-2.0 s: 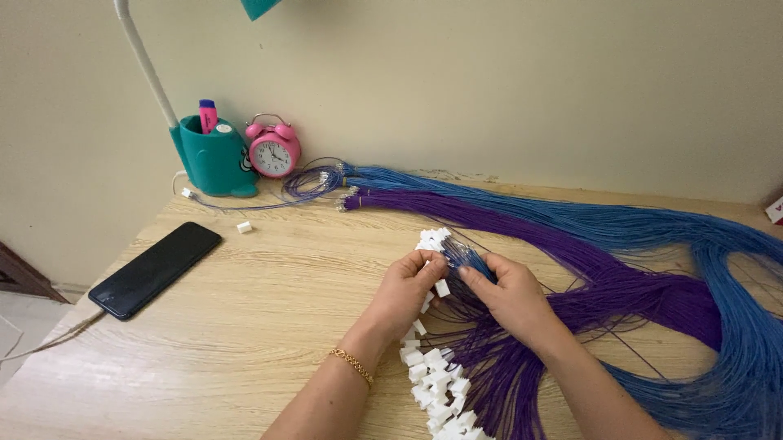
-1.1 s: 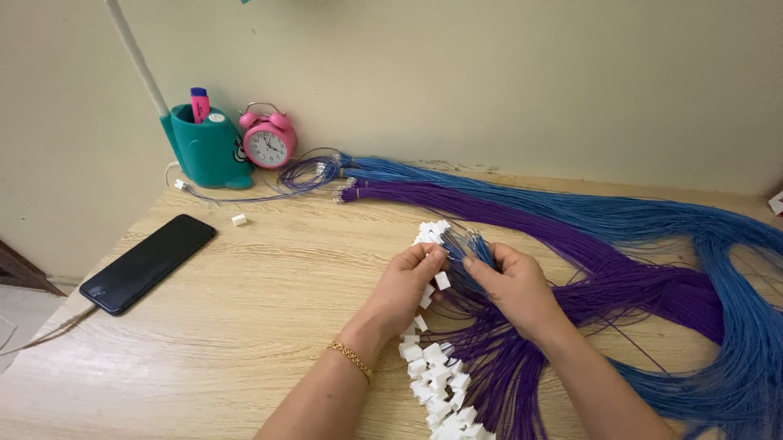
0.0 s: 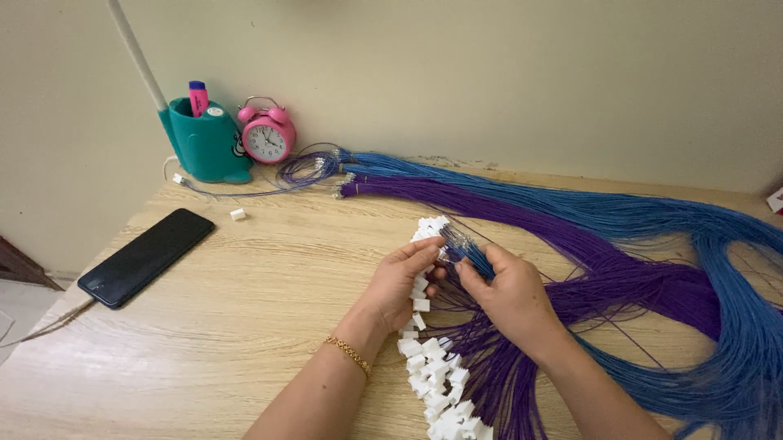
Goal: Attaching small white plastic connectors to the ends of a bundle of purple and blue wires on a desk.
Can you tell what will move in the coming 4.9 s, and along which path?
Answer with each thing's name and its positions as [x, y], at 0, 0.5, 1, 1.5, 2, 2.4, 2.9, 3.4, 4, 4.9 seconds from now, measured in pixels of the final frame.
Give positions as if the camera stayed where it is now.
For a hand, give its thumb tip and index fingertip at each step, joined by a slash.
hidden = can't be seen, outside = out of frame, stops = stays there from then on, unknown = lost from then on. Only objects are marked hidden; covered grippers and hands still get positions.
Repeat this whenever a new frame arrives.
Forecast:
bundle of blue wires: [477, 259] [479, 255] [479, 255] [478, 256] [475, 255] [489, 241] [474, 253] [469, 255] [479, 250] [480, 251]
right hand: [463, 266]/[468, 272] [467, 263]/[472, 269] [464, 264]/[470, 272] [465, 268]/[471, 273] [462, 264]/[467, 266] [477, 242]/[479, 249] [465, 261]/[465, 259] [462, 263]/[462, 265] [469, 257]/[469, 261] [465, 257]/[467, 262]

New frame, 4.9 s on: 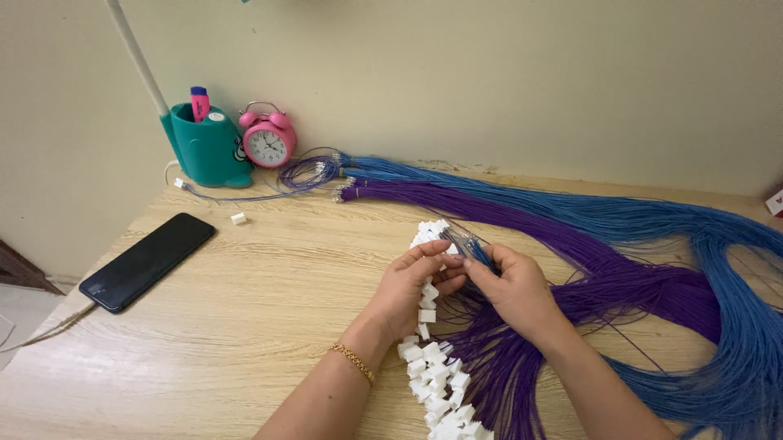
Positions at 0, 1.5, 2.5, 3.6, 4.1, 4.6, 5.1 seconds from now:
bundle of blue wires: [480, 254] [472, 265] [470, 268] [471, 259] [466, 262] [484, 253] [482, 261]
right hand: [465, 259]/[467, 265] [462, 273]/[471, 274] [453, 269]/[462, 269] [460, 267]/[464, 266] [456, 274]/[461, 273] [469, 254]/[471, 257] [467, 273]/[470, 276]

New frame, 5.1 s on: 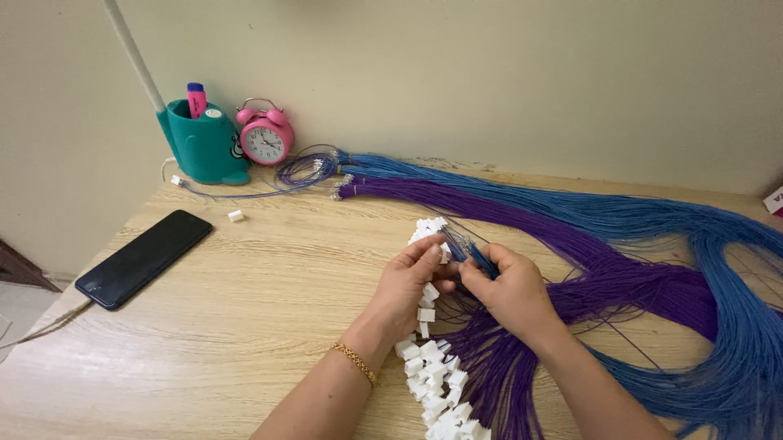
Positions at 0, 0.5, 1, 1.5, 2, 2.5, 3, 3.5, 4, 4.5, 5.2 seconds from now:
bundle of blue wires: [480, 259] [482, 260] [477, 263] [474, 263] [469, 267] [468, 265] [484, 247] [462, 259] [460, 258] [471, 256] [475, 267]
left hand: [439, 250]/[444, 242] [437, 245]/[440, 257] [439, 243]/[439, 258] [440, 245]/[438, 257] [438, 246]/[437, 256] [444, 247]/[441, 260] [443, 244]/[438, 254] [435, 240]/[441, 247] [441, 243]/[442, 253] [433, 255]/[430, 243] [439, 251]/[440, 241]
right hand: [464, 271]/[467, 274] [467, 277]/[472, 279] [468, 275]/[474, 275] [464, 271]/[474, 278] [460, 270]/[465, 275] [458, 267]/[464, 268] [468, 247]/[469, 249] [451, 268]/[455, 274] [453, 267]/[458, 274] [457, 259]/[459, 261] [455, 281]/[459, 279]

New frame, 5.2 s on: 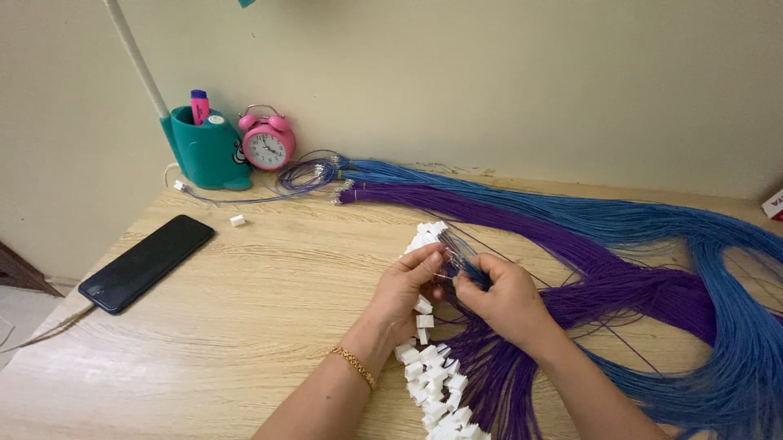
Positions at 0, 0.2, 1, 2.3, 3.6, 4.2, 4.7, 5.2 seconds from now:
left hand: [438, 255]/[439, 246] [433, 251]/[439, 246] [437, 258]/[441, 249] [440, 258]/[436, 250] [441, 251]/[447, 250] [454, 256]/[455, 248] [445, 262]/[451, 250] [451, 259]/[453, 258]
right hand: [454, 285]/[458, 283] [467, 281]/[471, 282] [467, 275]/[473, 276] [438, 278]/[436, 274] [454, 272]/[462, 242] [449, 280]/[462, 241] [462, 265]/[462, 267] [462, 274]/[458, 269]

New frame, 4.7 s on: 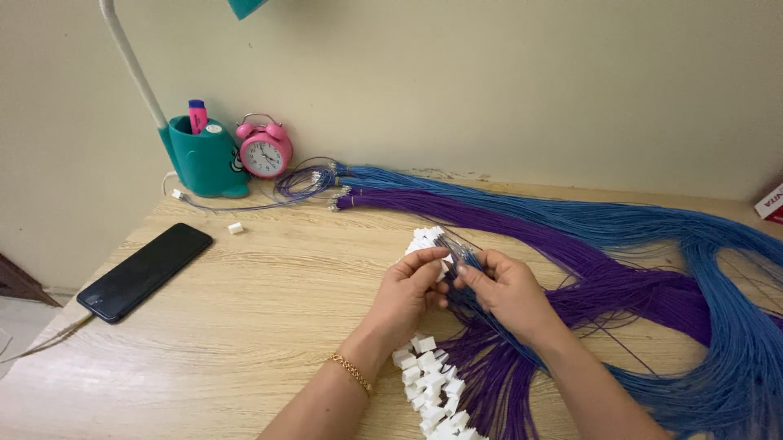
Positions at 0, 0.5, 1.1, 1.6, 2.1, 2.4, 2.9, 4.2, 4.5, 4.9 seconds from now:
bundle of blue wires: [470, 262] [467, 269] [475, 267] [480, 266] [490, 262] [488, 262] [487, 264] [481, 268] [481, 262] [463, 261]
left hand: [441, 266]/[448, 254] [447, 263]/[449, 262] [446, 263]/[449, 261] [443, 263]/[448, 258] [442, 266]/[447, 254] [438, 260]/[443, 252] [439, 260]/[445, 253] [447, 267]/[451, 258] [433, 259]/[431, 246] [438, 259]/[438, 250]
right hand: [459, 269]/[459, 270] [459, 278]/[454, 273] [459, 269]/[461, 272] [463, 269]/[464, 268] [471, 268]/[471, 273] [467, 270]/[471, 272] [465, 269]/[472, 274] [463, 272]/[474, 285] [466, 261]/[470, 271] [459, 264]/[453, 271]

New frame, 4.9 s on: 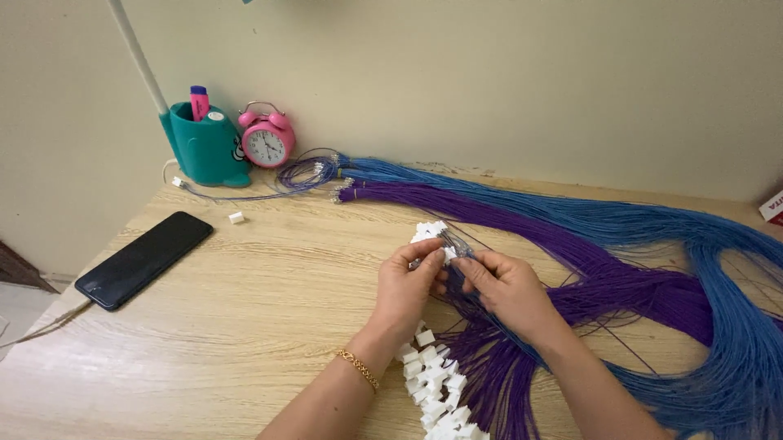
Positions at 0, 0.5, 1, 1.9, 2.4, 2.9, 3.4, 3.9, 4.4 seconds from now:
bundle of blue wires: [467, 255] [471, 264] [476, 264] [484, 264] [480, 267] [477, 269] [471, 272] [472, 262] [447, 312]
left hand: [441, 253]/[442, 244] [440, 251]/[441, 244] [445, 256]/[448, 255] [434, 247]/[441, 247] [435, 244]/[440, 257] [441, 246]/[440, 263] [447, 247]/[441, 265] [443, 246]/[438, 263] [428, 245]/[426, 242]
right hand: [463, 258]/[457, 266] [461, 269]/[459, 276] [459, 266]/[457, 273] [466, 270]/[470, 274] [462, 271]/[468, 275] [461, 271]/[469, 272] [457, 271]/[465, 273] [461, 260]/[460, 256] [444, 326]/[446, 318]

